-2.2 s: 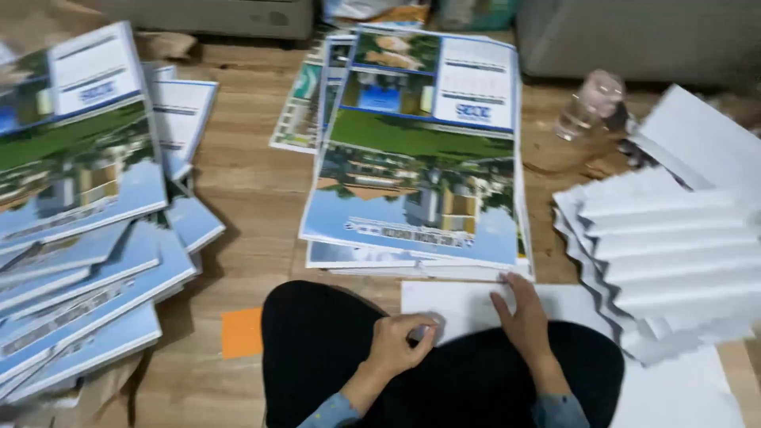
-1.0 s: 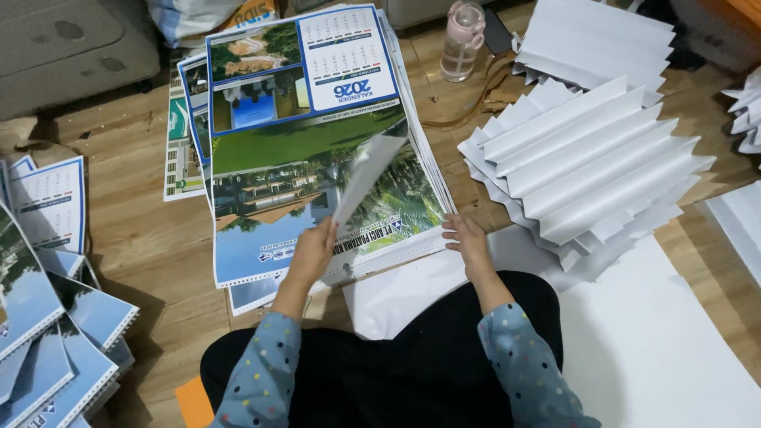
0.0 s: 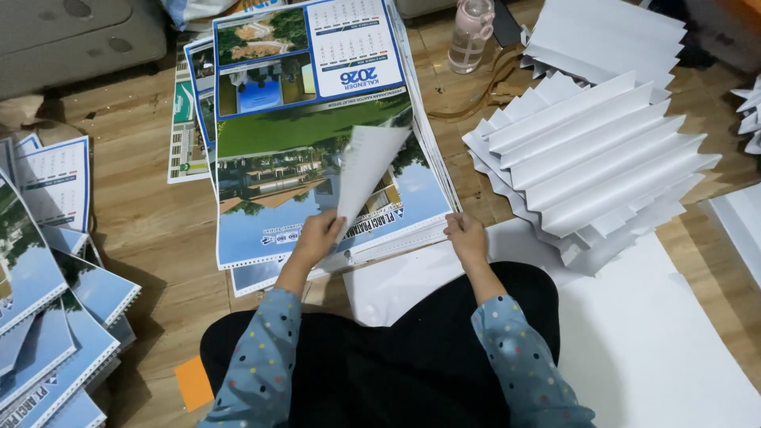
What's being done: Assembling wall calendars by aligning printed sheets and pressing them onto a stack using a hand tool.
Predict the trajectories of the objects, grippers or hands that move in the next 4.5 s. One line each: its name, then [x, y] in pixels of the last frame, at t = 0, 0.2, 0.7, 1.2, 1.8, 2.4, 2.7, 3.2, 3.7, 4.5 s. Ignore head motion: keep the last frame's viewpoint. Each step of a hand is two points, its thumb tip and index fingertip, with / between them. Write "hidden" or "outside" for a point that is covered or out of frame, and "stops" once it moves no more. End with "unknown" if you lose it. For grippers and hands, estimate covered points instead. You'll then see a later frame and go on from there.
2026 wall calendar sheet set: [323, 128] [322, 128] [313, 139] [344, 231] [341, 215] [314, 82] [312, 73] [307, 61] [291, 56] [313, 179]
left hand: [342, 219]/[345, 217] [341, 221]/[342, 214] [345, 257]/[345, 253] [250, 284]/[225, 279] [244, 241]/[237, 222] outside outside [154, 102]/[81, 74] [225, 180]/[189, 172] [230, 314]/[222, 300]
right hand: [453, 221]/[448, 219] [449, 219]/[443, 215] [478, 195]/[440, 204] [442, 232]/[451, 211] [425, 207]/[436, 209] [507, 37]/outside outside [455, 37]/outside [437, 154]/[462, 124] [461, 249]/[462, 233]

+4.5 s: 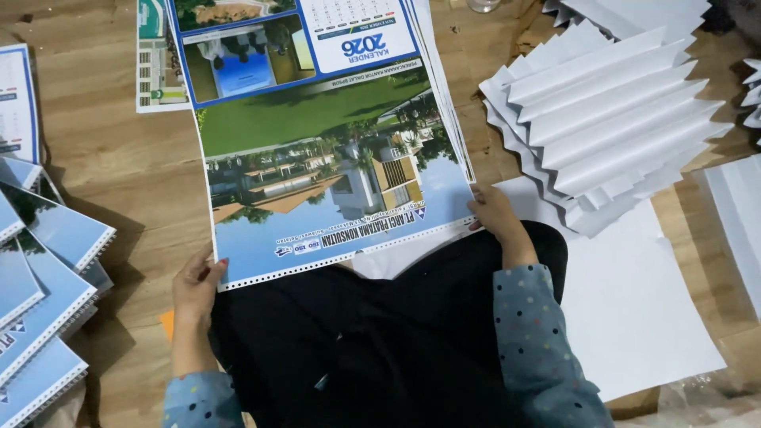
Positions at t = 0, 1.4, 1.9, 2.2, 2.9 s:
2026 wall calendar sheet set: [323, 113] [318, 85] [313, 82] stops
left hand: [225, 260]/[213, 246] [232, 249]/[203, 224] stops
right hand: [470, 201]/[470, 186] [455, 196]/[462, 167] [451, 197]/[461, 167] stops

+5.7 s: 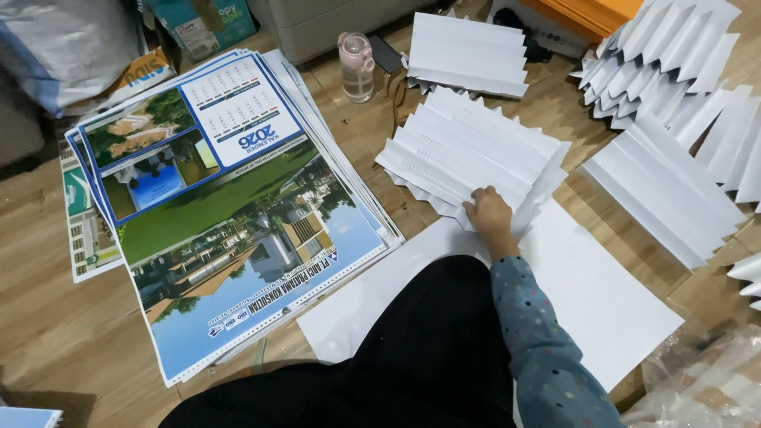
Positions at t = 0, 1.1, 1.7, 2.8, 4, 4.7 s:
white wire binding strip: [449, 181] [324, 311] [363, 313] [358, 281] stops
right hand: [468, 204]/[475, 197] [345, 320]/[350, 312] [353, 297]/[353, 296] [354, 277]/[355, 284] [355, 276]/[355, 283] [357, 275]/[366, 279]

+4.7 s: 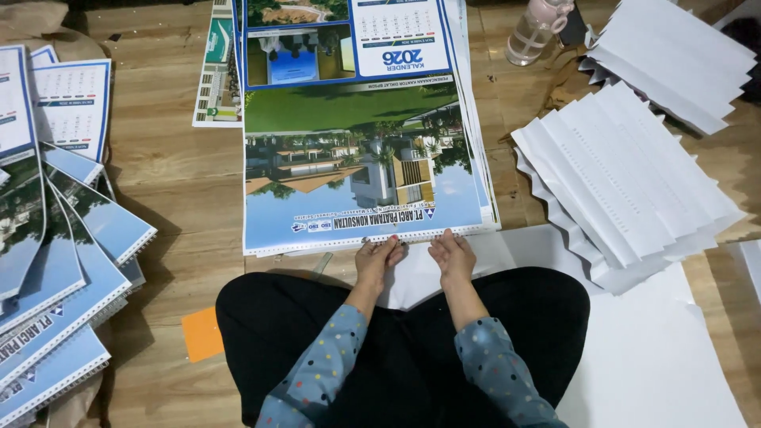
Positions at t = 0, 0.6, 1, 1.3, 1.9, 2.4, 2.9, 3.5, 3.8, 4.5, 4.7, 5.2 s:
2026 wall calendar sheet set: [357, 107] [352, 109] [355, 109] [358, 112] [359, 112] [423, 107] [397, 101] [363, 104] [374, 114] stops
white wire binding strip: [430, 235] [427, 240] [431, 243] [433, 245] [435, 245] [527, 212] [492, 207] [460, 220] [475, 227] stops
white wire binding strip: hidden hidden hidden hidden hidden hidden [589, 165] [581, 168] [578, 167] [578, 176] [484, 213] [397, 268]
left hand: [397, 235]/[386, 243] [390, 237]/[388, 245] [389, 237]/[378, 245] [386, 237]/[379, 248] [372, 241]/[366, 249] [378, 239]/[381, 243] [351, 242]/[354, 246] [345, 251]/[349, 253] [354, 255]/[360, 254] [364, 260]/[373, 258] [395, 274]/[402, 262] [394, 273]/[393, 262]
right hand: [446, 228]/[448, 236] [451, 229]/[450, 237] [462, 232]/[458, 234] [471, 232]/[465, 235] [448, 232]/[453, 240] [538, 197]/[545, 202] [587, 209]/[608, 206] [579, 210]/[597, 211] [576, 211]/[593, 208] [575, 189]/[571, 194] [488, 215]/[472, 216] [428, 253]/[419, 250]

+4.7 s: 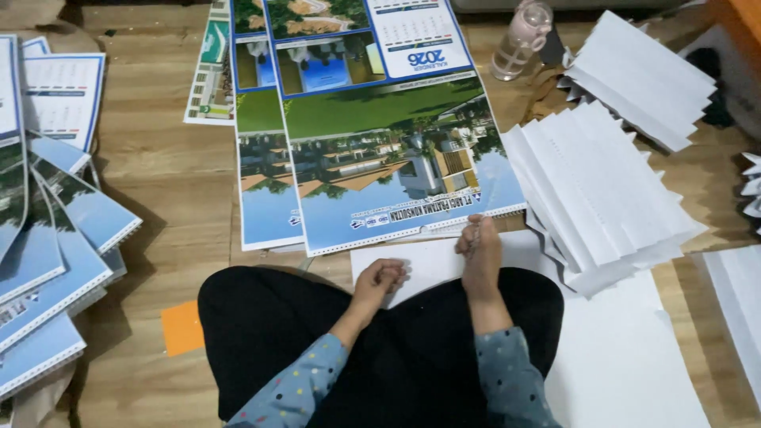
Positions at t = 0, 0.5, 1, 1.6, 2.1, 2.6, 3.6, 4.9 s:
2026 wall calendar sheet set: [386, 107] [386, 107] [386, 107] [416, 114] [413, 115] [415, 114] [425, 112] [384, 146]
white wire binding strip: [478, 218] [478, 218] [478, 218] [508, 228] [505, 230] [507, 229] [518, 230] [474, 280]
white wire binding strip: [482, 214] [396, 267] [384, 259] [397, 248] [397, 248] [393, 250] [396, 247] [302, 240]
left hand: [393, 273]/[400, 261] [393, 272]/[391, 261] [373, 256]/[370, 262] [367, 252]/[363, 259] [369, 251]/[366, 261] [364, 251]/[361, 262] [365, 248]/[362, 259] [346, 238]/[332, 233]
right hand: [485, 216]/[470, 217] [426, 253]/[416, 250] [415, 243]/[408, 247] [411, 240]/[408, 249] [413, 239]/[410, 249] [423, 237]/[414, 244] [435, 234]/[432, 244] [504, 258]/[495, 239]

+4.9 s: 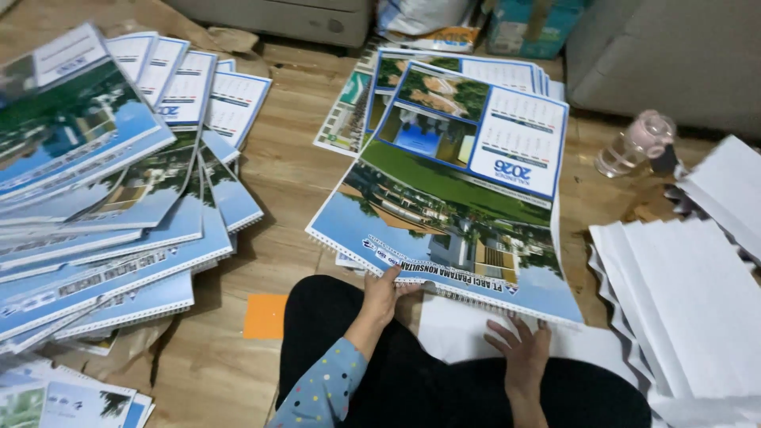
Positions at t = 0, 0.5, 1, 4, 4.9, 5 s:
2026 wall calendar sheet set: [458, 190] [404, 213] [270, 158] [0, 113] outside [7, 101]
white wire binding strip: [505, 308] [384, 330] [305, 294] [100, 102] [132, 141] [127, 144]
white wire binding strip: [359, 257] [267, 277] [111, 280] outside [4, 191] [2, 198]
left hand: [397, 266]/[385, 259] [331, 286]/[327, 268] [200, 263]/[193, 270] [48, 178]/[54, 199] [96, 159]/[109, 167] [180, 159]/[180, 155]

